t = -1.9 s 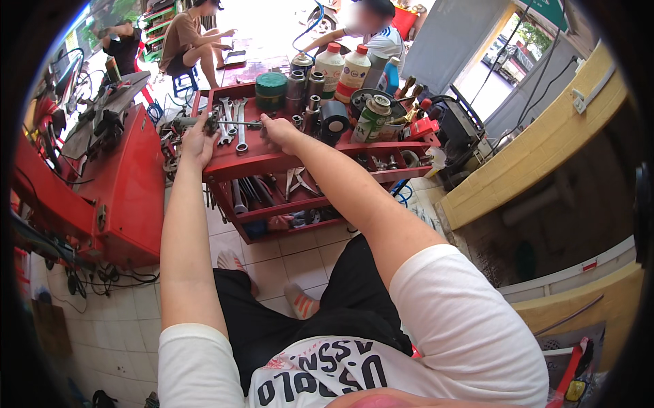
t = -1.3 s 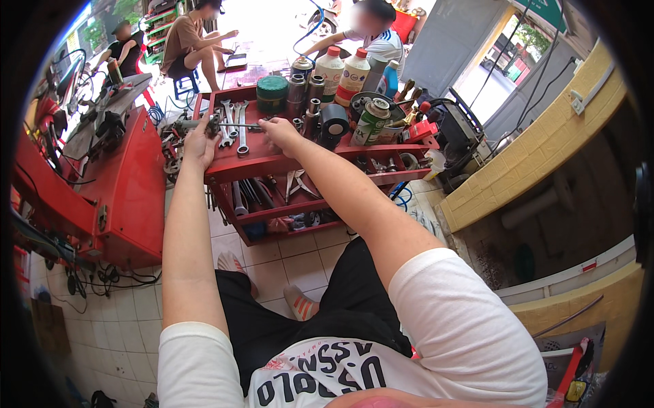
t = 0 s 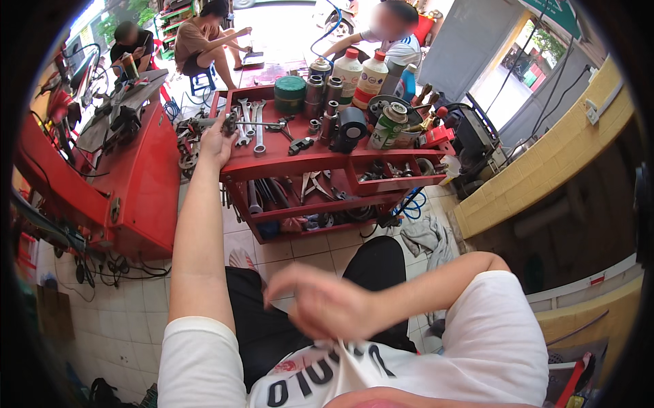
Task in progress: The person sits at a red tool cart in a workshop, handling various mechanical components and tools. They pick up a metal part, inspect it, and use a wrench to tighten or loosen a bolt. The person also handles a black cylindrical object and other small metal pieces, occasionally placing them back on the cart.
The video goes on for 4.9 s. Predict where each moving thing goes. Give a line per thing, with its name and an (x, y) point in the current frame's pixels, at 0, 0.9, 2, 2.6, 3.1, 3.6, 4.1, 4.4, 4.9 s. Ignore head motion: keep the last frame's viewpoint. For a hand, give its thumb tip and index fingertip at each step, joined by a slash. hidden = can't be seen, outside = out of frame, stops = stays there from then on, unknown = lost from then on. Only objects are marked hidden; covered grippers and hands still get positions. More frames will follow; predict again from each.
right hand: (302, 301)/(274, 302) (327, 169)/(270, 173) (286, 121)/(283, 128) (287, 120)/(284, 129) (285, 119)/(282, 129) (285, 122)/(282, 127) (284, 123)/(281, 131) (283, 123)/(281, 138) (283, 118)/(280, 132)

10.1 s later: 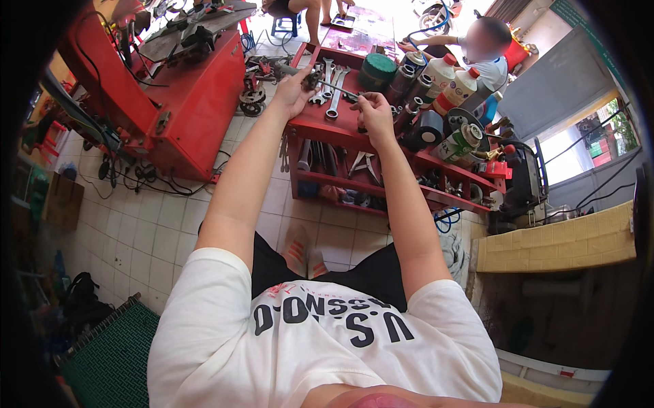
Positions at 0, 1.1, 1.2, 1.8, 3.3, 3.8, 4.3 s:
metal shaft with gear: (313, 80) (315, 81) (317, 80) (365, 88) (351, 89) stops
left hand: (307, 66)/(313, 69) (309, 62)/(313, 71) (310, 62)/(315, 71) (313, 110)/(337, 132) unknown
right hand: (361, 96)/(361, 96) (347, 100)/(350, 101) (348, 101)/(351, 102) (373, 68)/(374, 61) unknown

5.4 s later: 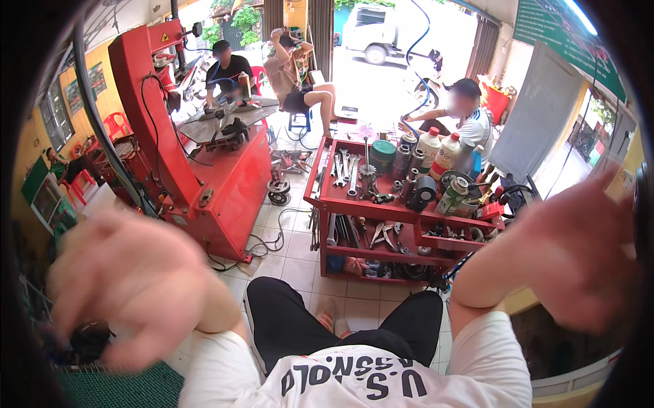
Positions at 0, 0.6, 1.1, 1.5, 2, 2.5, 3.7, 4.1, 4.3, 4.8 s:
metal shaft with gear: (368, 171) (368, 171) (368, 164) (371, 165) (373, 155) (371, 155) (362, 162) (362, 164) (365, 168) (368, 166)
left hand: (127, 352)/(80, 295) (344, 174)/(338, 163) (366, 176)/(362, 163) (365, 175)/(355, 161) (356, 165)/(359, 182) (353, 176)/(349, 170) (358, 181)/(353, 177) stops

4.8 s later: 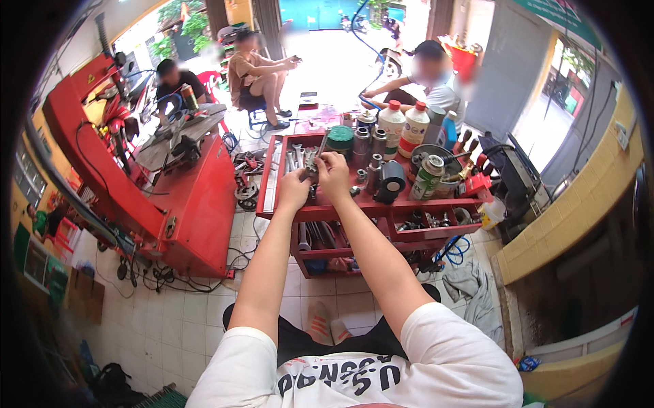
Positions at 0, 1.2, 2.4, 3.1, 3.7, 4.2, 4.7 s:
right hand: (316, 159)/(320, 158) (320, 157)/(321, 157) (320, 156)/(322, 156) (327, 152)/(325, 155) (330, 149)/(329, 150) stops

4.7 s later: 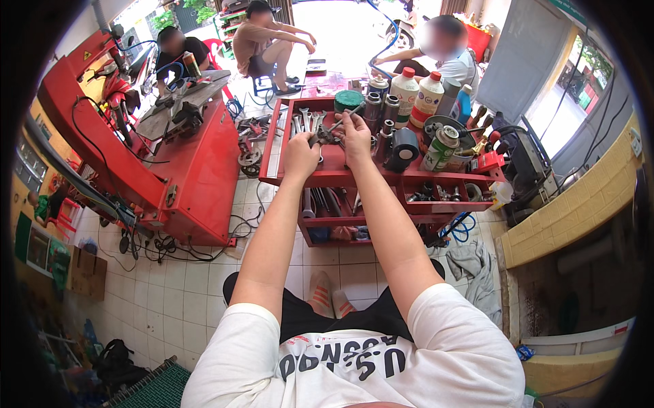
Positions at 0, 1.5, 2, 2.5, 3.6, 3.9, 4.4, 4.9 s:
right hand: (345, 114)/(342, 113) (338, 118)/(337, 118) (338, 118)/(333, 111) (329, 122)/(323, 119) (333, 120)/(331, 119) stops

